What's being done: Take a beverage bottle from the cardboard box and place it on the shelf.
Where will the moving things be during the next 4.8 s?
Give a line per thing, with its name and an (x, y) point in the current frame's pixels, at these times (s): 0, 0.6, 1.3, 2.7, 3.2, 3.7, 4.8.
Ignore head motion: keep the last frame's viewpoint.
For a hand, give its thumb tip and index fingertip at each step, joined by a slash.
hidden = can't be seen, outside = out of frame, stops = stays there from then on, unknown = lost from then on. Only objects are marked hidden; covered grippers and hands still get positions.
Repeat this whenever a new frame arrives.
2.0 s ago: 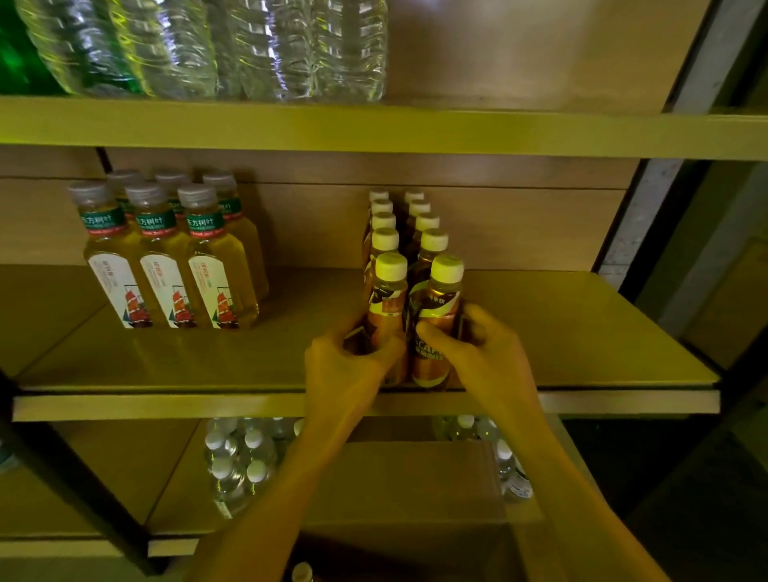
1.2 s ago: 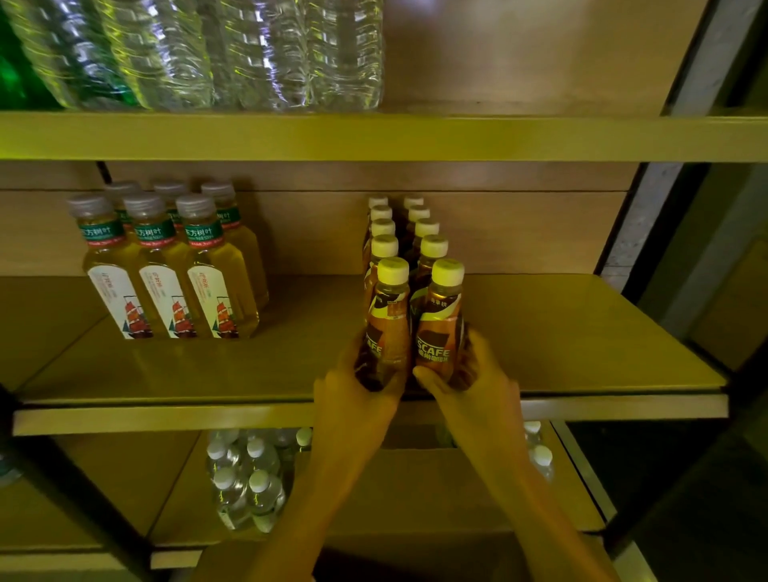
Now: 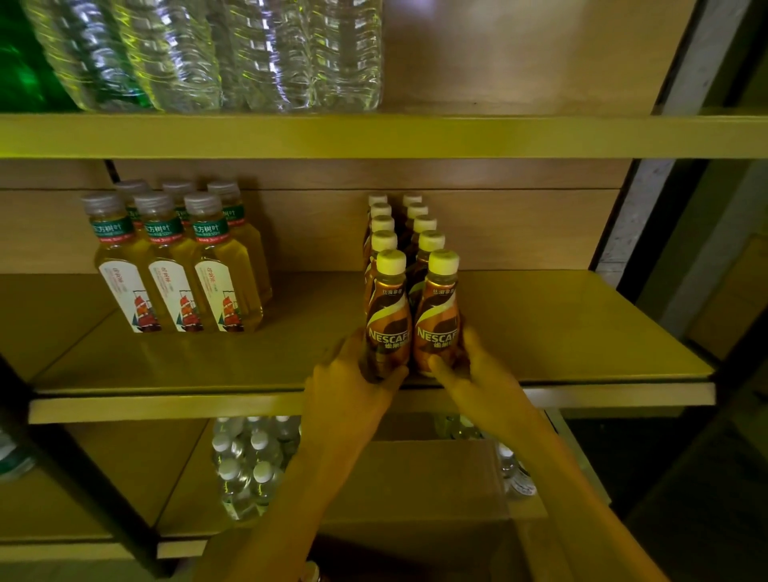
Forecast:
Nescafe coffee bottle: hidden hidden outside outside outside (483, 444) (535, 311)
Nescafe coffee bottle: hidden hidden outside (322, 569) (386, 522) (593, 432) (587, 307)
left hand: (409, 366)/(373, 328) (386, 534)/(367, 491) outside outside outside (532, 486)/(506, 456) (553, 358)/(528, 314)
right hand: (429, 358)/(446, 317) (436, 514)/(447, 475) outside outside (365, 561)/(366, 530) (539, 479)/(548, 421) (566, 340)/(574, 300)

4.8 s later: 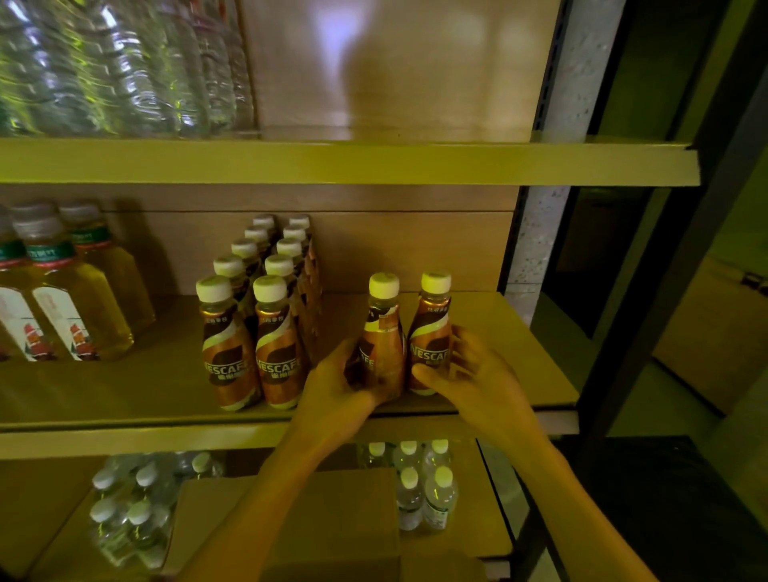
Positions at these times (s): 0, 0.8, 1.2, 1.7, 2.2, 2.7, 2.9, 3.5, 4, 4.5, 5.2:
Nescafe coffee bottle: (382, 338) (383, 314) (378, 273) (377, 256) (378, 269) stops
Nescafe coffee bottle: (430, 334) (426, 311) (413, 271) (409, 255) (411, 263) stops
left hand: (402, 388)/(383, 340) (411, 351)/(375, 333) (400, 308)/(376, 293) (393, 288)/(369, 277) (404, 298)/(390, 297) (425, 405)/(395, 399) (395, 478)/(369, 454) outside outside outside outside
right hand: (412, 369)/(438, 325) (413, 349)/(427, 317) (404, 307)/(414, 286) (406, 295)/(422, 272) (422, 302)/(425, 305) (435, 412)/(444, 404) (407, 487)/(419, 460) outside outside outside outside

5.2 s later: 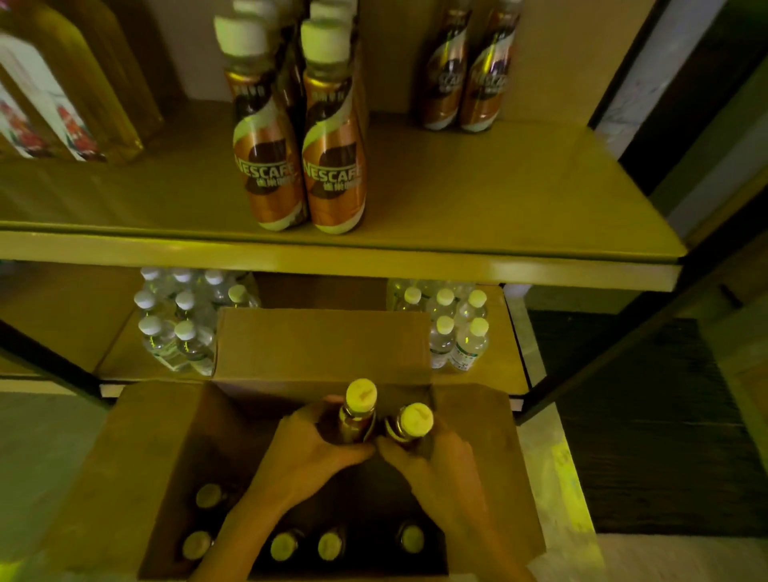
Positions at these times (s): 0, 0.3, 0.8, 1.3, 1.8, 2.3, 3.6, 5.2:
Nescafe coffee bottle: (356, 416) (411, 319) (480, 148) (472, 151) (472, 149) (461, 133) (452, 82) (453, 59)
Nescafe coffee bottle: (407, 428) (507, 332) (551, 151) (542, 156) (536, 156) (524, 135) (497, 86) (493, 110)
left hand: (376, 451)/(366, 410) (452, 363)/(436, 323) (508, 174)/(485, 129) (493, 209)/(445, 126) (501, 211)/(451, 151) (467, 187)/(443, 161) (467, 145)/(445, 124) (305, 511)/(311, 481)
right hand: (380, 441)/(395, 414) (470, 380)/(489, 308) (526, 159)/(539, 132) (513, 192)/(557, 145) (499, 208)/(550, 141) (482, 184)/(517, 142) (486, 141)/(503, 121) (402, 500)/(377, 472)

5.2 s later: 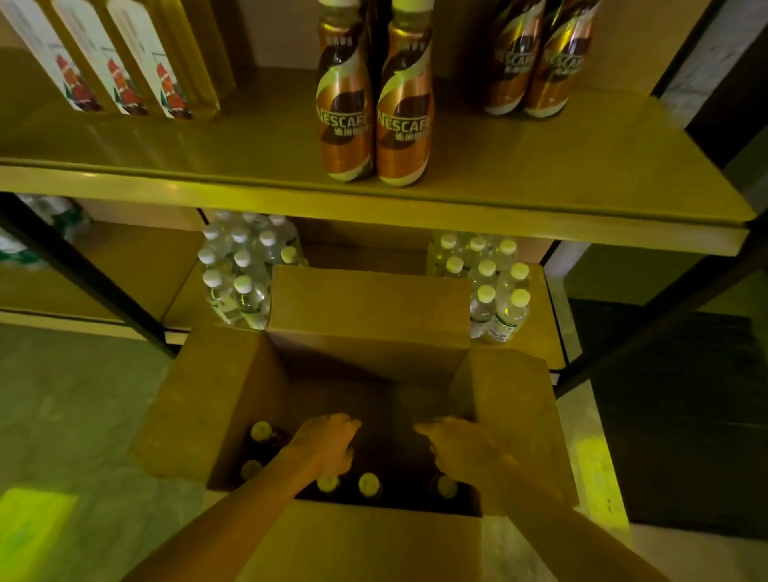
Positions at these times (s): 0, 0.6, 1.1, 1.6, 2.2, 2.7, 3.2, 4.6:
Nescafe coffee bottle: (370, 488) (370, 488) (381, 463) (439, 337) (604, 66) (567, 78) (546, 90) (529, 48)
Nescafe coffee bottle: (445, 488) (445, 488) (417, 468) (507, 331) (717, 47) (648, 77) (616, 91) (582, 52)

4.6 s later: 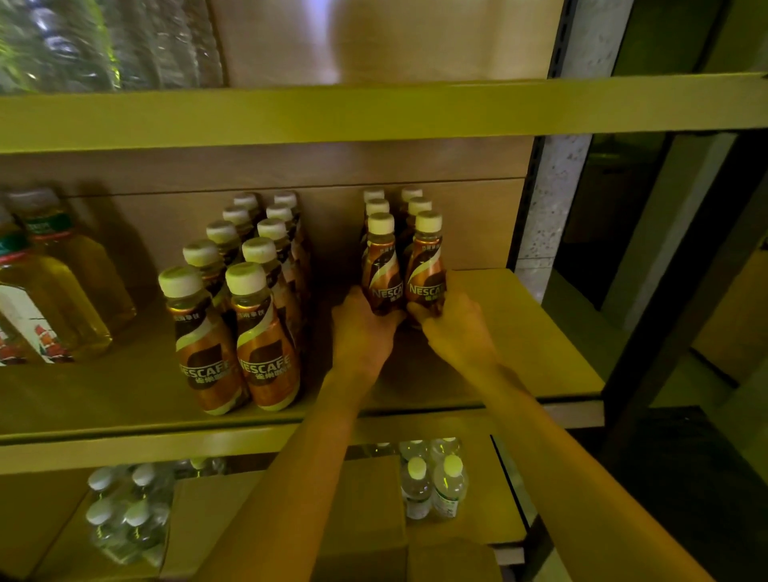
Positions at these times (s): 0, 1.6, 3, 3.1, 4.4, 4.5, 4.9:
Nescafe coffee bottle: hidden hidden hidden outside (393, 364) (396, 339) (390, 331)
Nescafe coffee bottle: outside outside outside outside (471, 371) (465, 341) (447, 329)
left hand: (405, 312)/(380, 292) outside unknown
right hand: (410, 307)/(428, 281) outside outside outside (457, 385)/(454, 338) (448, 350)/(451, 312) (433, 346)/(445, 310)

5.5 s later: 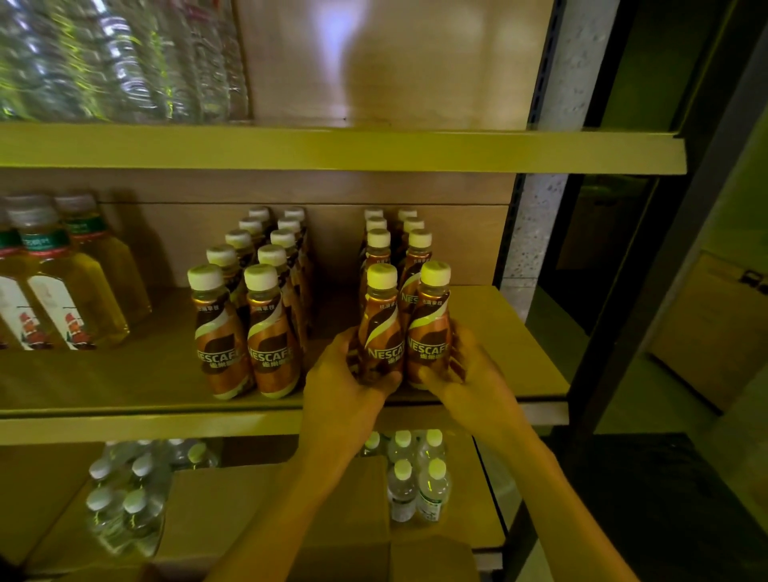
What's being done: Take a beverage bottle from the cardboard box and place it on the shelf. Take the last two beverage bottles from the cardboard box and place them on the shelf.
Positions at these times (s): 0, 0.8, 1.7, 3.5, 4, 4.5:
Nescafe coffee bottle: (380, 328) (379, 304) stops
Nescafe coffee bottle: (428, 326) (422, 303) stops
left hand: (403, 373)/(369, 327) (399, 343)/(374, 316) (361, 457)/(342, 403) unknown
right hand: (414, 372)/(438, 319) (407, 344)/(429, 309) (387, 444)/(409, 410) outside outside outside/(274, 559)

